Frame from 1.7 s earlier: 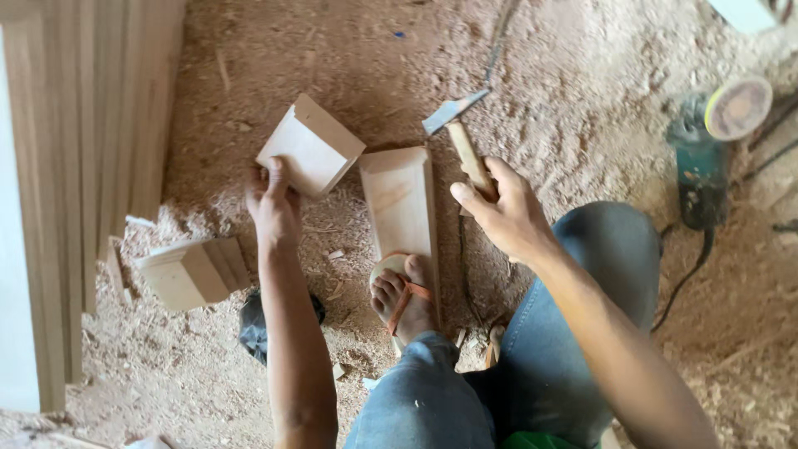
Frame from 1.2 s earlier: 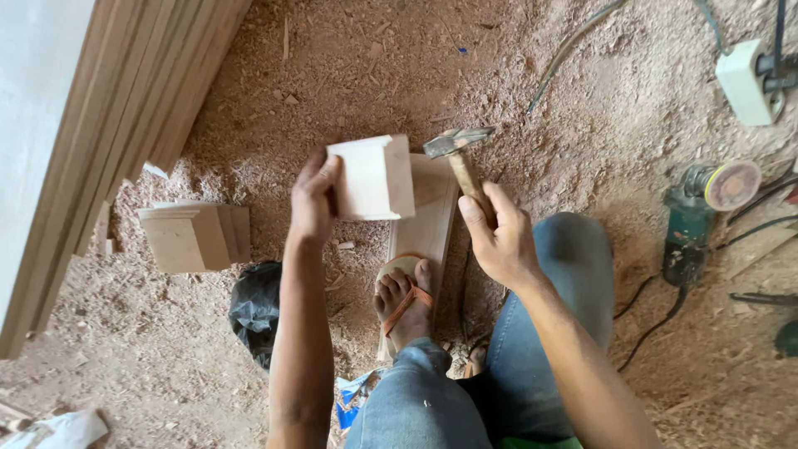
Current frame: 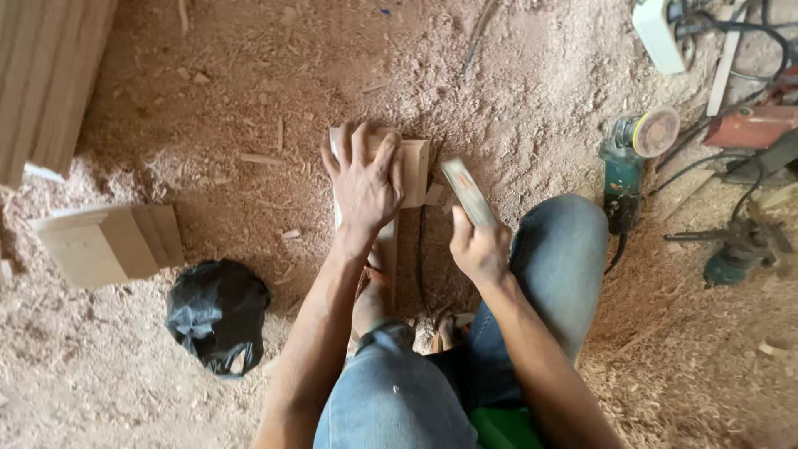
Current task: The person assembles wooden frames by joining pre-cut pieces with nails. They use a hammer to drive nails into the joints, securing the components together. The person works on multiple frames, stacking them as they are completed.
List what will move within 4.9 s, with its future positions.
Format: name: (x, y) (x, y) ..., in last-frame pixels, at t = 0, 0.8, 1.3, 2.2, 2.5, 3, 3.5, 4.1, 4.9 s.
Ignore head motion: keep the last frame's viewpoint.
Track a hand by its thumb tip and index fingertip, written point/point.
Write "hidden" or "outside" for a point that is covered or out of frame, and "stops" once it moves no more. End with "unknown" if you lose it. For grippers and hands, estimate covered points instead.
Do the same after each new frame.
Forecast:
hammer with wooden handle: (471, 200) (472, 155) (458, 151) (453, 147) (455, 144) (451, 146) (453, 138) stops
short bevelled wooden piece: (389, 172) (383, 174) (141, 97) (134, 70) stops
short bevelled wooden piece: (91, 247) (91, 247) (91, 247) (272, 190) (338, 191) (351, 189) stops
left hand: (395, 145)/(394, 128) (410, 168)/(382, 138) (294, 172)/(289, 166) (329, 213)/(264, 171) (347, 227)/(316, 173) (328, 202)/(311, 216) (230, 324)/(221, 317) (241, 305)/(239, 304) (268, 265)/(271, 266)
right hand: (457, 199)/(462, 185) (459, 176)/(472, 182) (445, 168)/(455, 175) (438, 160)/(446, 173) (440, 162)/(445, 169) (438, 164)/(450, 172) (432, 160)/(445, 166) stops

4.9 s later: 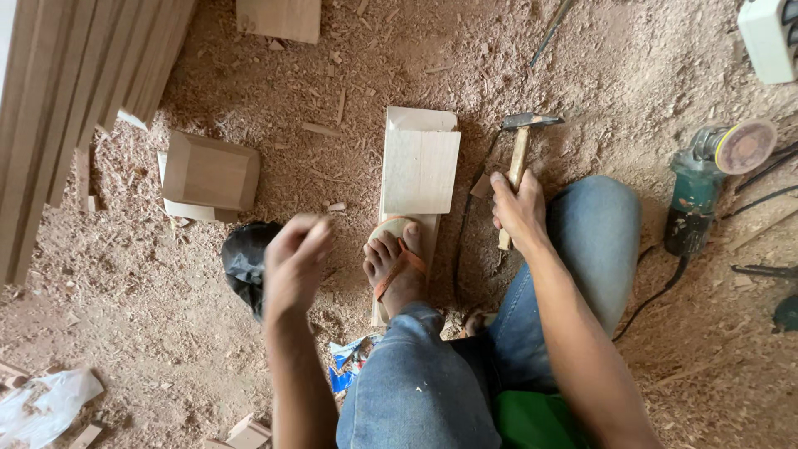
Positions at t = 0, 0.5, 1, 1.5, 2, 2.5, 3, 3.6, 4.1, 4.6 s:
hammer with wooden handle: (519, 157) (516, 163) (517, 163) (516, 159) (522, 165) (528, 164) (447, 170) (429, 174) (436, 178) (442, 173)
short bevelled wooden piece: (420, 172) (420, 172) (420, 172) (420, 172) (420, 172) (429, 181) (425, 182) (425, 189) stops
small metal nail: (327, 221) (379, 153) (300, 225) (231, 287) (379, 162) (407, 143) hidden hidden hidden hidden
left hand: (323, 232)/(325, 234) (370, 155)/(375, 156) (329, 186)/(335, 189) (231, 306)/(237, 301) (382, 172)/(382, 168) (403, 149)/(402, 140) (398, 153)/(398, 140) (402, 156)/(400, 144) (404, 159)/(406, 145) (402, 164)/(405, 150)
right hand: (494, 174)/(504, 182) (492, 179)/(500, 186) (494, 181)/(504, 188) (491, 175)/(501, 179) (498, 182)/(507, 190) (503, 180)/(511, 188) (460, 197)/(464, 172) (445, 199)/(447, 162) (447, 199)/(452, 165) (455, 200)/(460, 168)

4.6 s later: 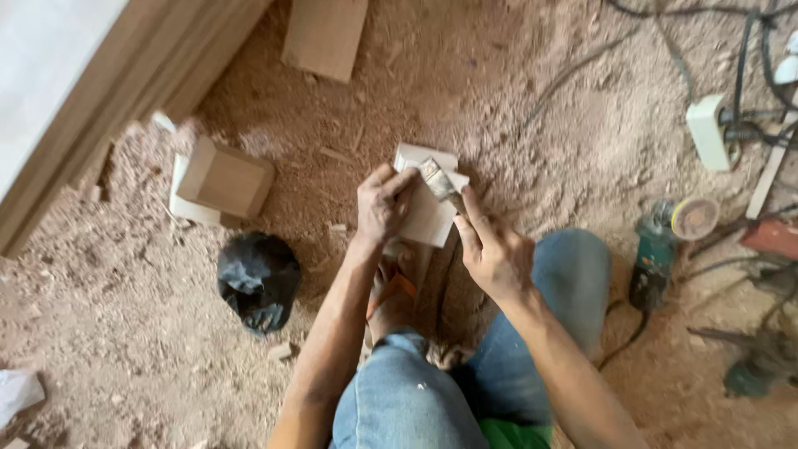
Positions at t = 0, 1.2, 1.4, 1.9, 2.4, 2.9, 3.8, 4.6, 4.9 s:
hammer with wooden handle: (451, 196) (498, 220) (493, 228) (519, 221) (507, 226) (481, 212) (513, 192) stops
short bevelled wooden piece: (429, 208) (430, 200) (430, 200) (419, 209) (414, 206) (413, 203) (407, 207) (408, 154) (404, 148)
left hand: (410, 182)/(415, 169) (361, 178)/(356, 179) (402, 178)/(401, 171) (459, 186)/(456, 180) (457, 190)/(460, 177) (458, 190)/(463, 175) (392, 222)/(380, 196) (395, 147)/(394, 127) (394, 145)/(393, 126)
right hand: (459, 222)/(468, 192) (491, 245)/(499, 220) (488, 252)/(495, 228) (511, 249)/(521, 223) (503, 253)/(523, 225) (491, 242)/(505, 217) (451, 235)/(442, 214) (443, 184)/(460, 150) (441, 176)/(459, 144)

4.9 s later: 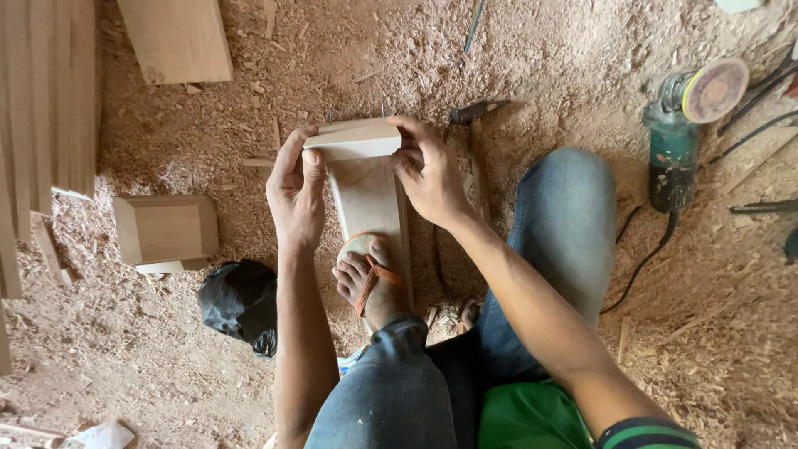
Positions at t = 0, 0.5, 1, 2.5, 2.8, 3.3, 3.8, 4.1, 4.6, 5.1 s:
hammer with wooden handle: (476, 142) (476, 142) (476, 142) (532, 30) outside outside outside (449, 24) (434, 102) (443, 119)
short bevelled wooden piece: (353, 137) (353, 137) (359, 136) (368, 146) (380, 143) (382, 143) (378, 148) (375, 135) (374, 132) (382, 142)
left hand: (314, 152)/(312, 128) (316, 152)/(315, 127) (327, 152)/(320, 126) (375, 132)/(379, 135) (383, 127)/(390, 125) (388, 140)/(395, 124) (385, 141)/(389, 135) (380, 131)/(380, 133) (386, 127)/(389, 127) (372, 154)/(359, 126)
right hand: (391, 159)/(393, 120) (388, 160)/(394, 123) (394, 158)/(396, 121) (542, 65)/(543, 18) outside (506, 31)/outside (495, 50)/(481, 17) (469, 99)/(450, 83) (455, 116)/(441, 99) (458, 148)/(448, 111)

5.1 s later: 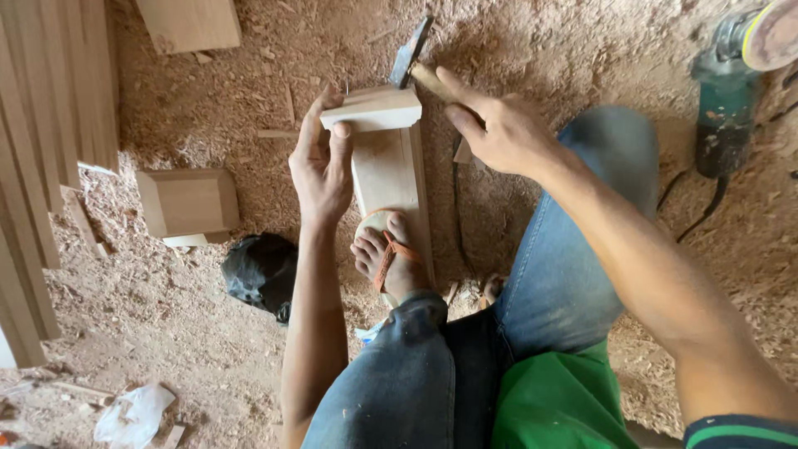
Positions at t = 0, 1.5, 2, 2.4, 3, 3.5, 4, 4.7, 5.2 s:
hammer with wooden handle: (430, 80) (387, 38) outside (388, 73) hidden hidden (363, 65) (410, 53) (429, 76)
short bevelled wooden piece: (372, 110) (373, 88) (384, 93) (400, 118) (403, 103) (385, 101) (377, 110) (383, 109) (382, 129)
left hand: (337, 120)/(329, 89) (352, 129)/(354, 110) (355, 139)/(361, 117) (373, 149)/(363, 118) (355, 118)/(365, 93) (340, 114)/(351, 87) (337, 129)/(341, 103) (342, 135)/(345, 106) (343, 152)/(341, 121)
right hand: (449, 114)/(435, 70) (434, 43)/(410, 23) (442, 19)/(431, 13) (429, 92)/(382, 74) (406, 82)/(367, 66) (393, 69)/(365, 58) (401, 63)/(380, 46) (442, 43)/(415, 29) (464, 83)/(449, 57)

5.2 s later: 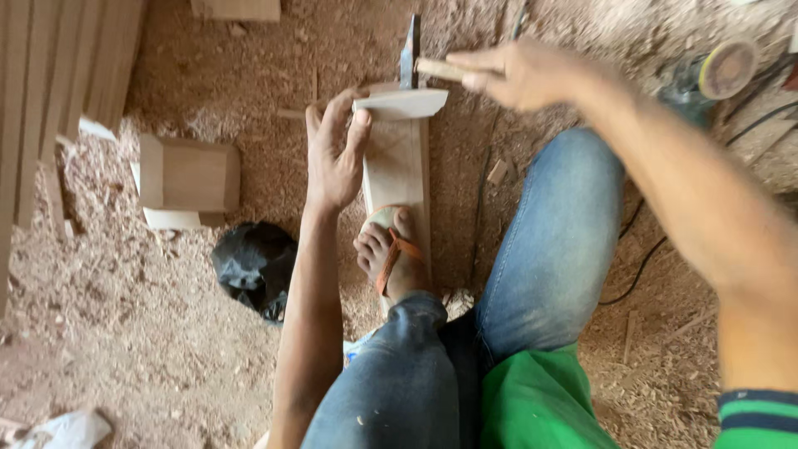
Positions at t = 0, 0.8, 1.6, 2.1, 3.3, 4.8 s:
hammer with wooden handle: (439, 70) (549, 123) (526, 106) (540, 121) (439, 118) (537, 123)
short bevelled wooden piece: (400, 104) (368, 89) (341, 82) (346, 82) (357, 87) (420, 95)
long bevelled wooden plank: (398, 187) (382, 180) (379, 207) (355, 232) (357, 230) (380, 222)
left hand: (366, 115)/(362, 93) (408, 160)/(345, 130) (408, 181)/(339, 133) (363, 157)/(357, 153) (378, 158)/(368, 162) (403, 211)/(366, 164)
right hand: (471, 77)/(456, 58) (573, 169)/(569, 118) (546, 131)/(544, 100) (562, 157)/(541, 110) (446, 151)/(441, 133) (555, 155)/(562, 127)

